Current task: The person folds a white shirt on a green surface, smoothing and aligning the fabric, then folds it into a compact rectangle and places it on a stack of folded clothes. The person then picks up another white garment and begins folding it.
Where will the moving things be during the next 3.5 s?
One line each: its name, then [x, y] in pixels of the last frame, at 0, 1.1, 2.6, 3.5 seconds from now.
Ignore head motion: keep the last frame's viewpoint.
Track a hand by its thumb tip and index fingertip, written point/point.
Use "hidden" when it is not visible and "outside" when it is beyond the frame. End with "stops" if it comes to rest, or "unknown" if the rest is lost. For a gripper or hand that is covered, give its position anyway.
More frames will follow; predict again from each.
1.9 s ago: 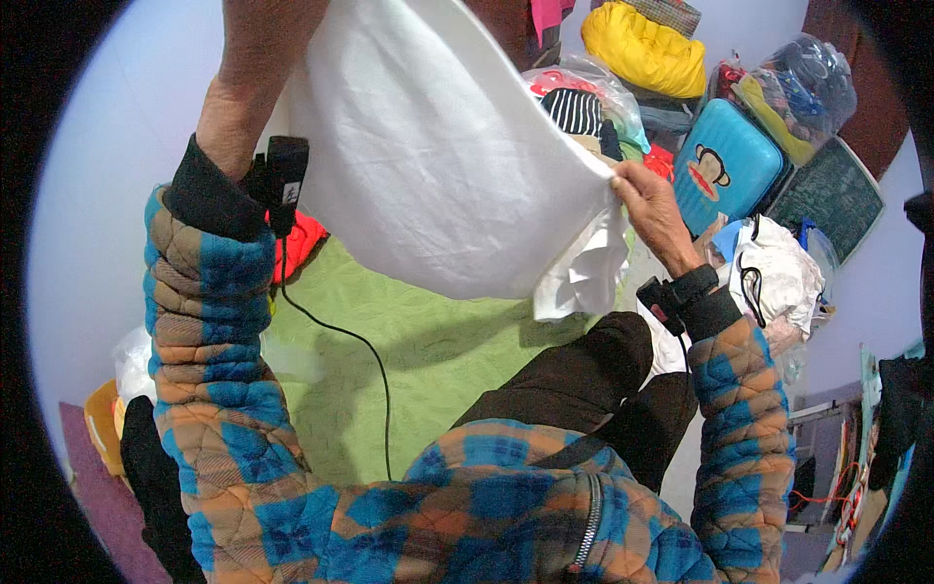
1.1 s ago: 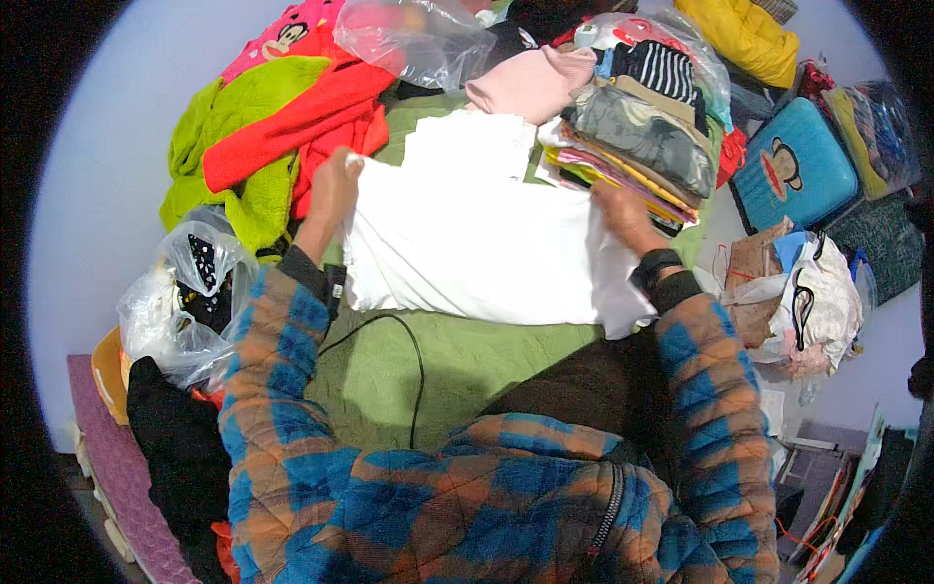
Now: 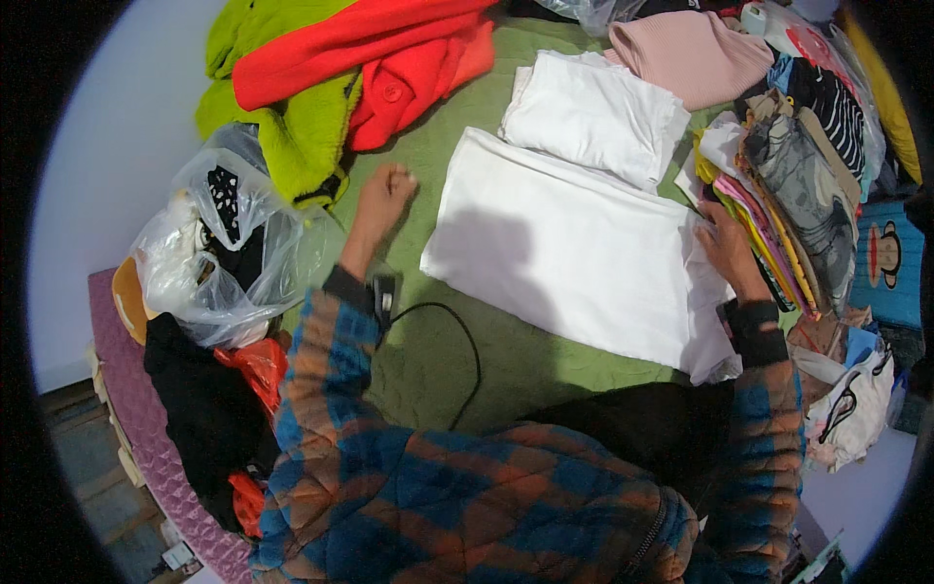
left hand: [412, 181]/[405, 175] [420, 264]/[414, 276] [425, 280]/[416, 275] [416, 274]/[408, 274]
right hand: [700, 231]/[704, 209] [686, 280]/[684, 274] [683, 283]/[681, 277] [701, 280]/[698, 272]

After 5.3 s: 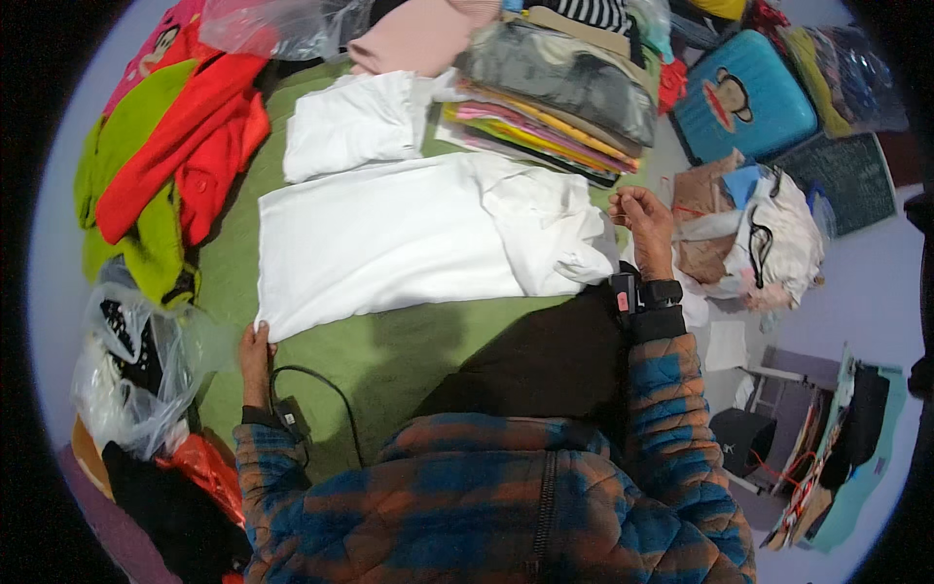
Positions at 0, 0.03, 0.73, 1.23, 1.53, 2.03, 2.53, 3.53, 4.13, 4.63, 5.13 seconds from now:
white shirt: [430, 234] [433, 236] [431, 237] [424, 249] [426, 252] [430, 229] [433, 221] [437, 250] [447, 244] [430, 239] [428, 245]
left hand: [263, 323]/[269, 324] [264, 321]/[270, 324] [264, 311]/[256, 319] [264, 312]/[259, 321] [265, 301]/[265, 311] [266, 303]/[267, 312] [264, 294]/[265, 301] [260, 311]/[259, 320] [259, 312]/[258, 320] [259, 310]/[260, 320] [258, 315]/[256, 333]
right hand: [618, 196]/[613, 194] [632, 199]/[628, 198] [583, 237]/[585, 225] [583, 233]/[585, 233] [577, 241]/[580, 238] [617, 284]/[623, 287] [653, 333]/[659, 334] [630, 203]/[631, 192] [610, 255]/[623, 246] [590, 245]/[594, 246] [608, 254]/[603, 252]

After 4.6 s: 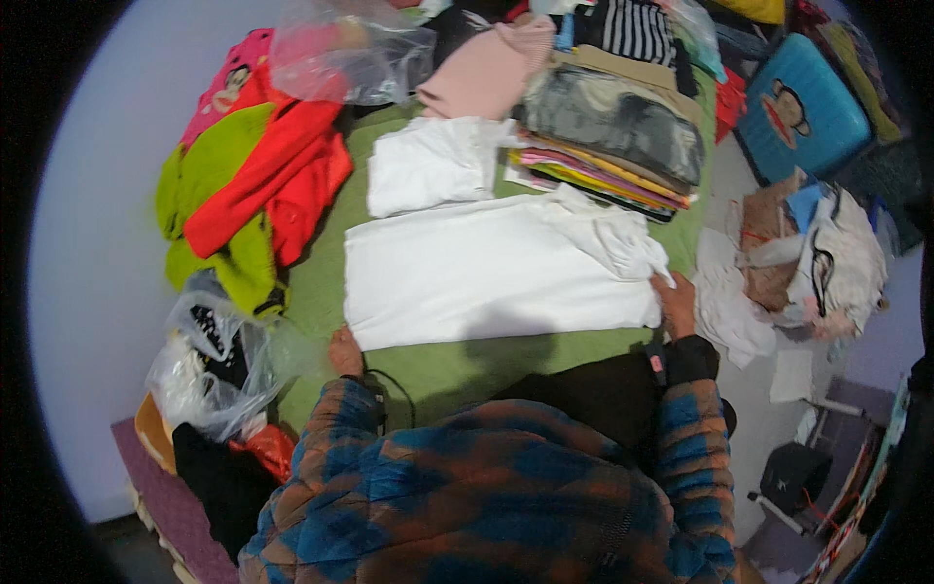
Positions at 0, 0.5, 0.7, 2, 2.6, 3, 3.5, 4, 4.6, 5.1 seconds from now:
white shirt: [504, 270] [502, 276] [503, 285] [512, 290] [517, 289] [517, 284] [507, 284] stops
left hand: [344, 325]/[344, 334] [343, 329]/[340, 345] [352, 341]/[348, 355] [466, 256]/[459, 243] [531, 230]/[523, 221] [529, 224]/[521, 211] [419, 257]/[412, 245] [421, 241]/[412, 238] [390, 254]/[378, 242] [362, 248]/[356, 240]
right hand: [652, 277]/[657, 278] [669, 285]/[666, 284] [671, 293]/[669, 293] [660, 302]/[663, 313] stops

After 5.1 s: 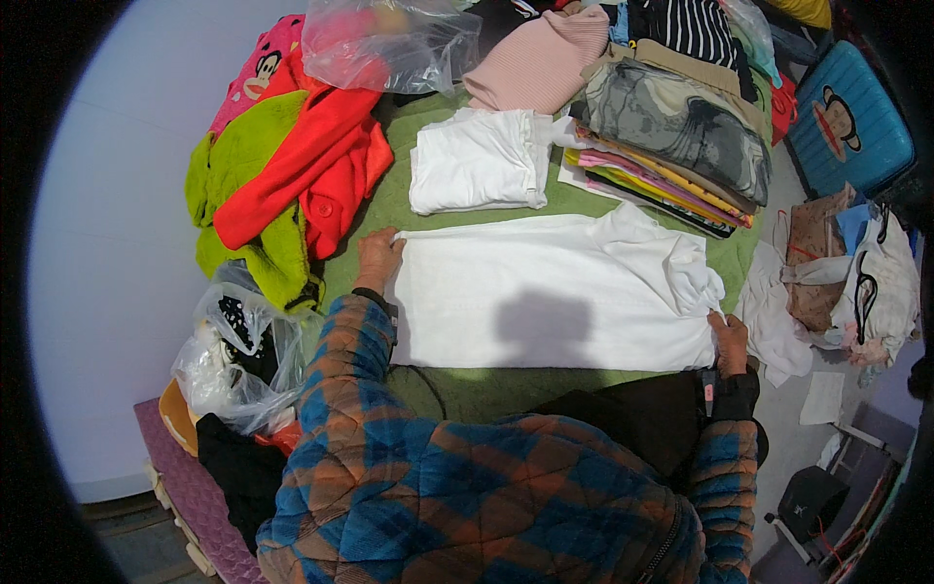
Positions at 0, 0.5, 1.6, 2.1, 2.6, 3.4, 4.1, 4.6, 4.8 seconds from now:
white shirt: [555, 292] [550, 290] [565, 289] [574, 290] [624, 278] [633, 293] [631, 297] [637, 288] [638, 289]
left hand: [402, 242]/[396, 234] [401, 295]/[385, 306] [397, 301]/[400, 297] [453, 263]/[457, 258] [706, 312]/[689, 302] [613, 265]/[606, 266] [631, 196]/[639, 199] [593, 295]/[604, 284] [595, 296]/[605, 282]
right hand: [710, 314]/[711, 324] [710, 311]/[711, 324] [704, 310]/[702, 318] [704, 310]/[702, 316] [703, 309]/[703, 318] [673, 339]/[673, 338] [706, 320]/[707, 312] [699, 283]/[719, 252] [692, 300]/[696, 280]

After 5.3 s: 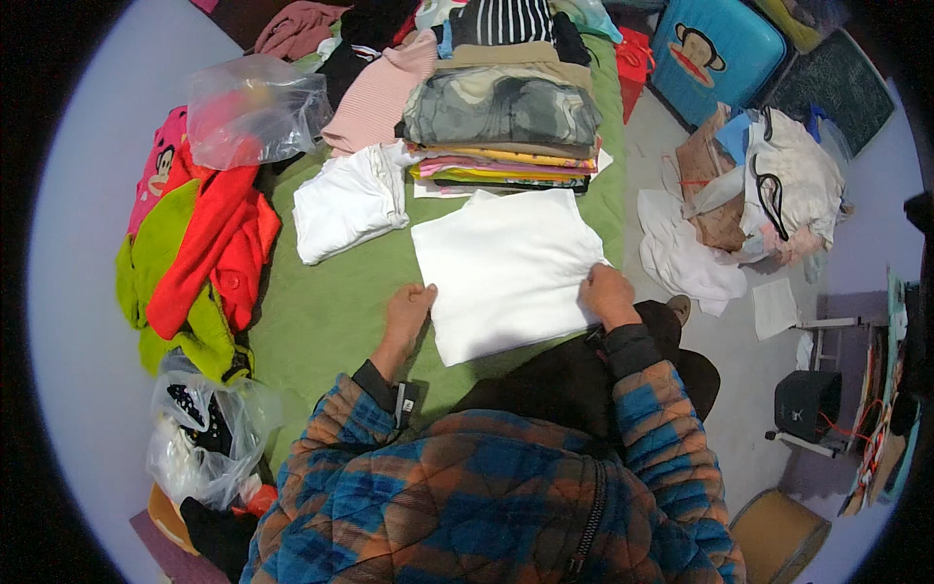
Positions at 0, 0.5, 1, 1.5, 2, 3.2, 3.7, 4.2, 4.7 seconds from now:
white shirt: [511, 272] [521, 264] [539, 258] [540, 265] [546, 261] [549, 268] [549, 268] [552, 267] [530, 276]
left hand: [434, 292]/[426, 292] [477, 312]/[462, 282] [501, 345]/[526, 309] [504, 349]/[535, 314] [512, 355]/[524, 336] [508, 355]/[536, 314] [505, 357]/[534, 312] [508, 354]/[530, 313] [461, 274]/[462, 261]
right hand: [586, 285]/[593, 281] [518, 273]/[495, 253] [514, 298]/[518, 297] [535, 277]/[531, 270] [500, 304]/[496, 283] [567, 290]/[575, 276] [576, 282]/[560, 269] [583, 297]/[571, 284] [593, 239]/[591, 225]

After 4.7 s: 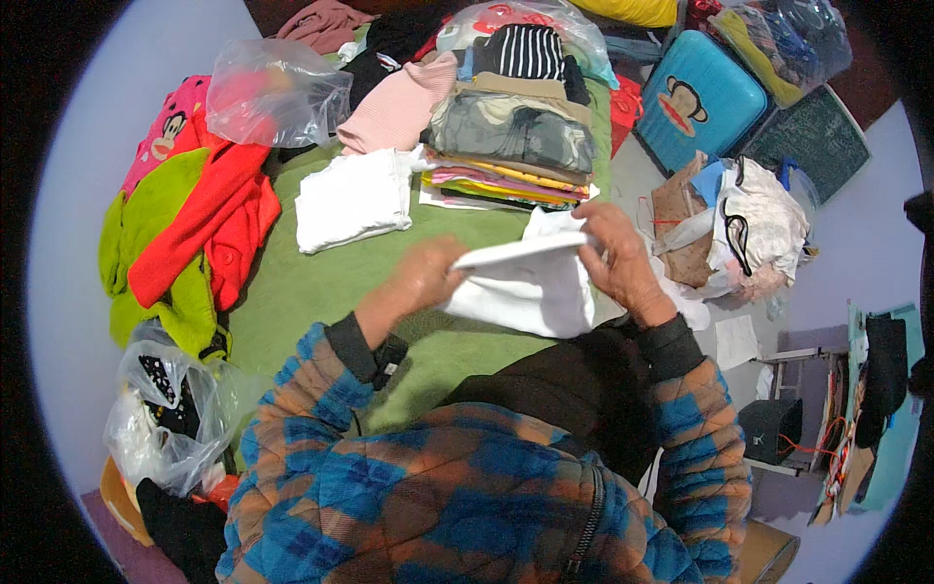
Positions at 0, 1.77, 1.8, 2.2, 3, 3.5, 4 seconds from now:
white shirt: [528, 277] [447, 302] [448, 305] [444, 285] [450, 275] stops
left hand: [462, 273]/[465, 262] [374, 387]/[376, 373] [373, 390]/[375, 374] [375, 285]/[373, 275] [430, 289]/[425, 256] [388, 285]/[365, 274] [411, 282]/[416, 278]
right hand: [587, 248]/[587, 235] [506, 379]/[500, 369] [506, 382]/[500, 371] [510, 283]/[510, 280] [456, 302]/[449, 268] [499, 284]/[497, 254] [511, 285]/[539, 249]

